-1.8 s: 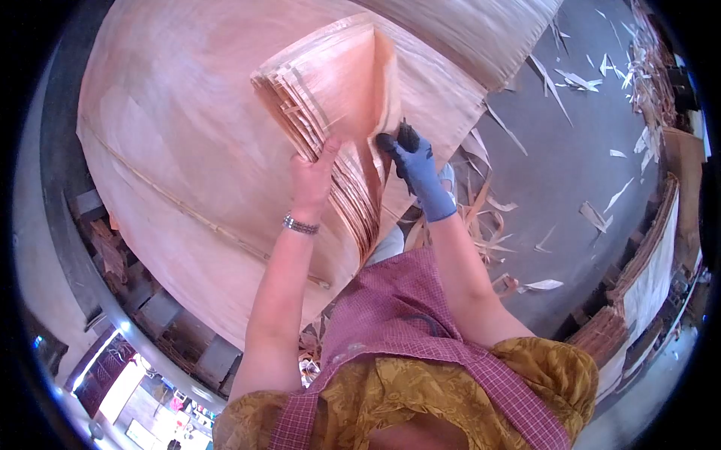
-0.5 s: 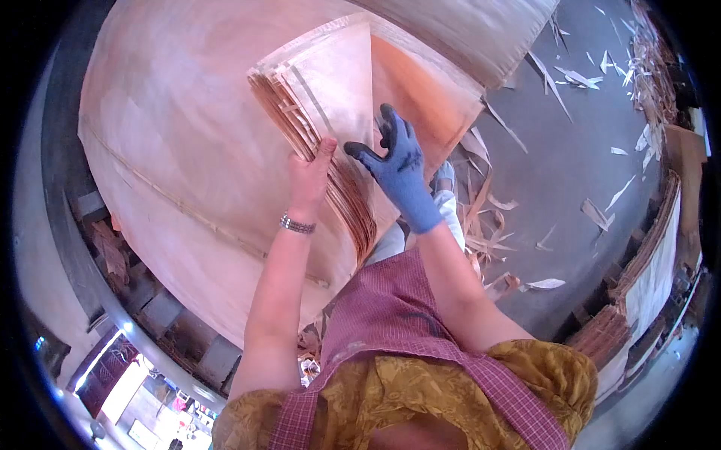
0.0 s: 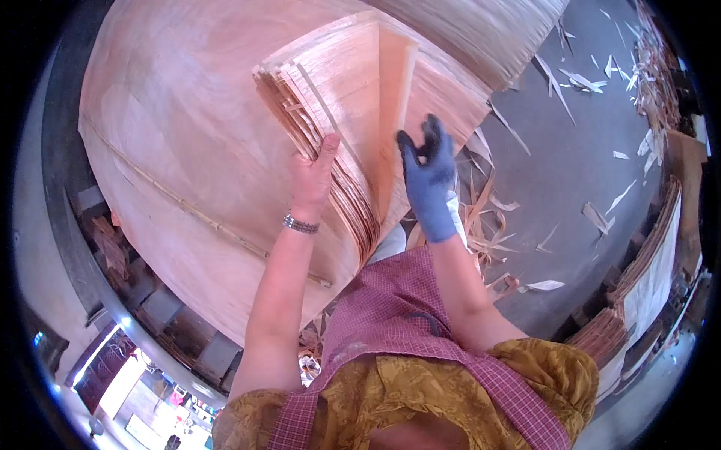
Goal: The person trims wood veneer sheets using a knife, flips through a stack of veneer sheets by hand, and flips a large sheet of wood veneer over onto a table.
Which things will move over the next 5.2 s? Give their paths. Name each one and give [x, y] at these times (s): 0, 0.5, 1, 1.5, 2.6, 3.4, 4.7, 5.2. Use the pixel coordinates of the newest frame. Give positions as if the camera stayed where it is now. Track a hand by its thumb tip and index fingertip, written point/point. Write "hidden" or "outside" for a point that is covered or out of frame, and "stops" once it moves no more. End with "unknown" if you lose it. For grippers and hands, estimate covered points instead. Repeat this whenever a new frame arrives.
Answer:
small dark-handled knife: [427, 146] [376, 117] [413, 170] [388, 119] [428, 137] [423, 133] [378, 118] [376, 123]
right hand: [404, 137]/[424, 125] [353, 137]/[375, 113] [380, 160]/[414, 131] [360, 132]/[373, 110] [398, 133]/[422, 117] [405, 133]/[422, 123] [358, 133]/[369, 112] [351, 141]/[379, 111]

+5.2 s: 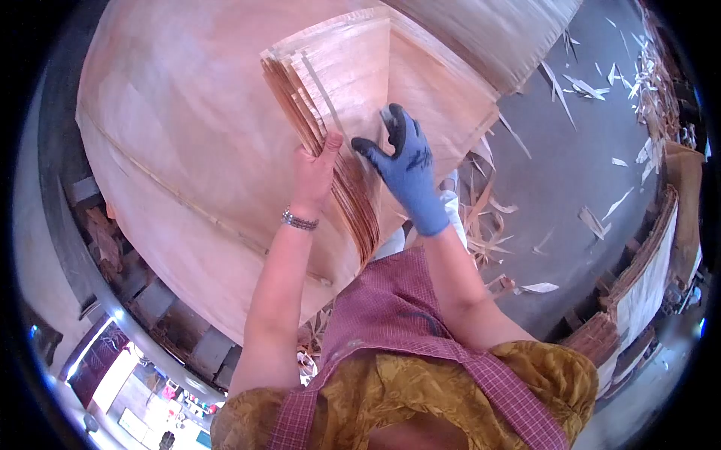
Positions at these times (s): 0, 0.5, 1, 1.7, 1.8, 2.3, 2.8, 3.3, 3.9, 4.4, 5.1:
small dark-handled knife: [390, 124] [423, 136] [389, 117] [382, 112] [390, 117] [383, 130] [412, 180] [389, 126] [386, 122] [408, 181] [391, 189]
right hand: [363, 141]/[393, 111] [404, 135]/[421, 121] [365, 132]/[382, 113] [357, 132]/[378, 108] [365, 128]/[379, 107] [363, 141]/[393, 112] [382, 164]/[408, 139] [371, 140]/[390, 119] [362, 134]/[379, 115] [374, 173]/[401, 139] [357, 182]/[378, 153]

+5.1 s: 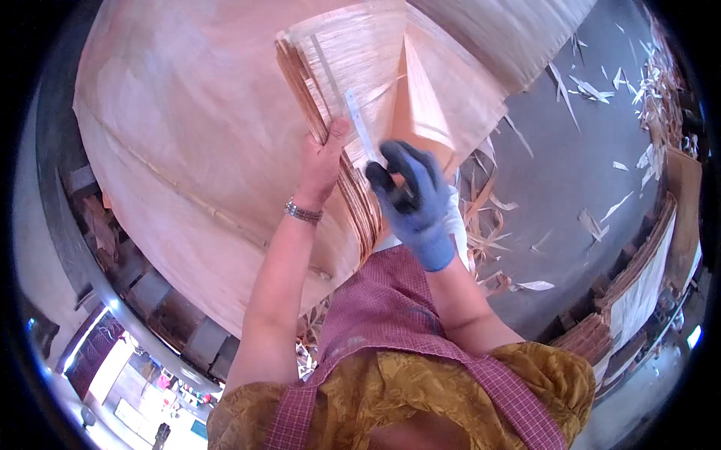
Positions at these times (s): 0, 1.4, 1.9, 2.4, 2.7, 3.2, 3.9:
small dark-handled knife: [400, 186] [418, 185] [429, 132] [393, 118] [423, 138] [391, 112] [390, 116]
right hand: [366, 177]/[389, 148] [382, 165]/[412, 138] [403, 133]/[430, 119] [368, 132]/[387, 109] [404, 145]/[427, 127] [365, 126]/[386, 107] [367, 130]/[391, 108]

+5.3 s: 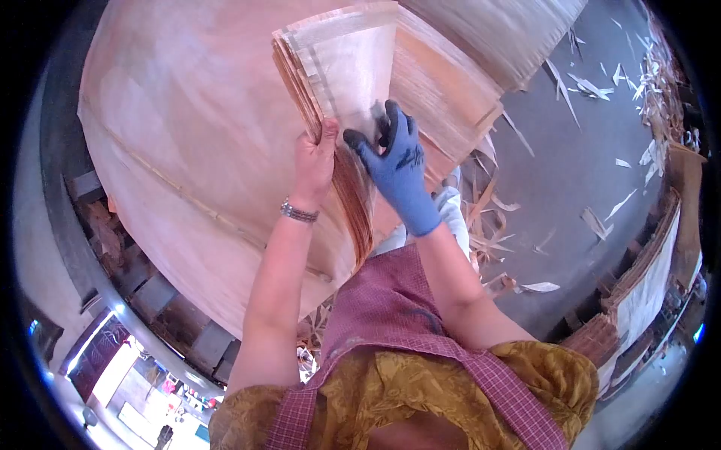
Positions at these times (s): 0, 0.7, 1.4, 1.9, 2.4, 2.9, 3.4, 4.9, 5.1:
small dark-handled knife: [382, 124] [392, 136] [426, 180] [396, 117] [379, 119] [425, 144] [374, 115] [396, 169] [379, 119]
right hand: [357, 133]/[385, 110] [364, 143]/[396, 116] [393, 163]/[427, 139] [372, 124]/[382, 114] [356, 135]/[389, 107] [399, 140]/[427, 123] [350, 126]/[367, 116] [369, 161]/[403, 127] [350, 129]/[379, 109]

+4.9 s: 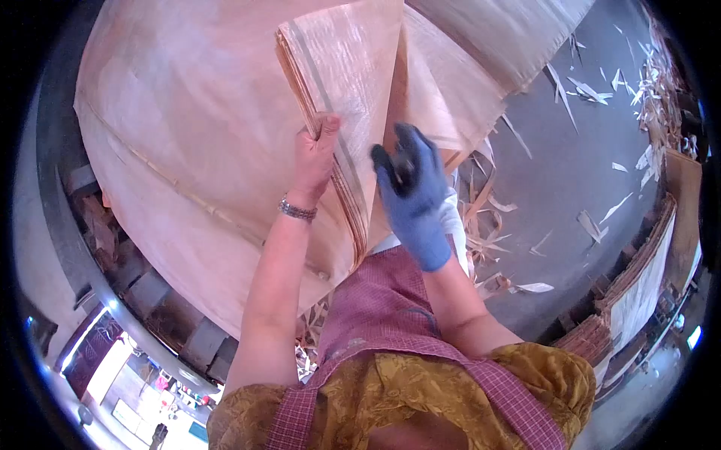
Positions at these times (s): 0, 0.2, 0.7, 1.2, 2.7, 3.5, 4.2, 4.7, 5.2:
small dark-handled knife: [402, 166] [385, 116] [398, 117] [433, 139] [451, 142] [425, 129] [402, 117] [389, 114] [405, 124]
left hand: [335, 116]/[340, 129] [330, 117]/[334, 134] [333, 112]/[343, 122] [335, 112]/[342, 127] [326, 111]/[333, 131] [341, 112]/[346, 120] [339, 111]/[347, 125] [339, 108]/[337, 132] [349, 109]/[358, 119]
right hand: [375, 157]/[410, 125] [355, 126]/[384, 107] [385, 121]/[386, 109] [429, 130]/[427, 124] [418, 138]/[450, 121] [412, 131]/[414, 123] [379, 125]/[388, 113] [365, 124]/[381, 118] [390, 124]/[386, 124]

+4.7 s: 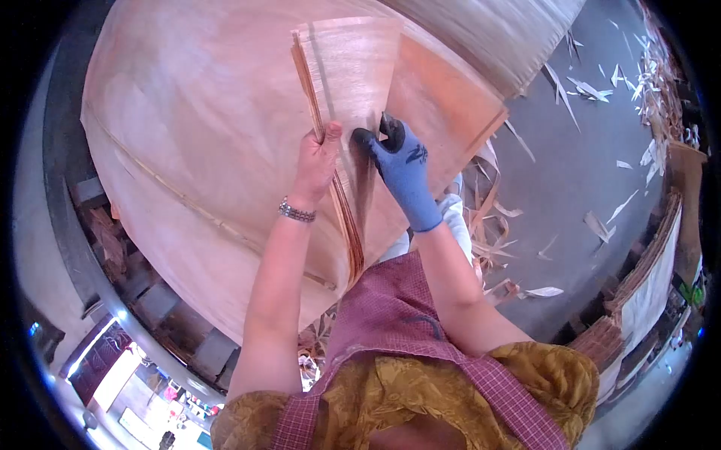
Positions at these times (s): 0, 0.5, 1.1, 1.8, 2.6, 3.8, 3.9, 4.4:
stack of thin wood veneer sheets: [338, 88] [343, 92] [351, 93] [295, 122] [287, 245] [303, 233] [300, 230] [274, 244]
small dark-handled knife: [385, 125] [402, 134] [410, 135] [418, 190] [390, 252] [390, 221] [388, 216] [402, 217]
left hand: [336, 122]/[335, 145] [345, 122]/[355, 131] [361, 126]/[359, 139] [342, 148]/[352, 131] [321, 319]/[344, 297] [292, 287]/[295, 277] [289, 283]/[291, 275] [283, 303]/[289, 292]
right hand: [362, 135]/[378, 129] [387, 134]/[384, 135] [397, 132]/[389, 138] [410, 189]/[402, 181] [379, 213]/[373, 206] [376, 191]/[379, 190] [373, 185]/[376, 184] [387, 183]/[384, 180]

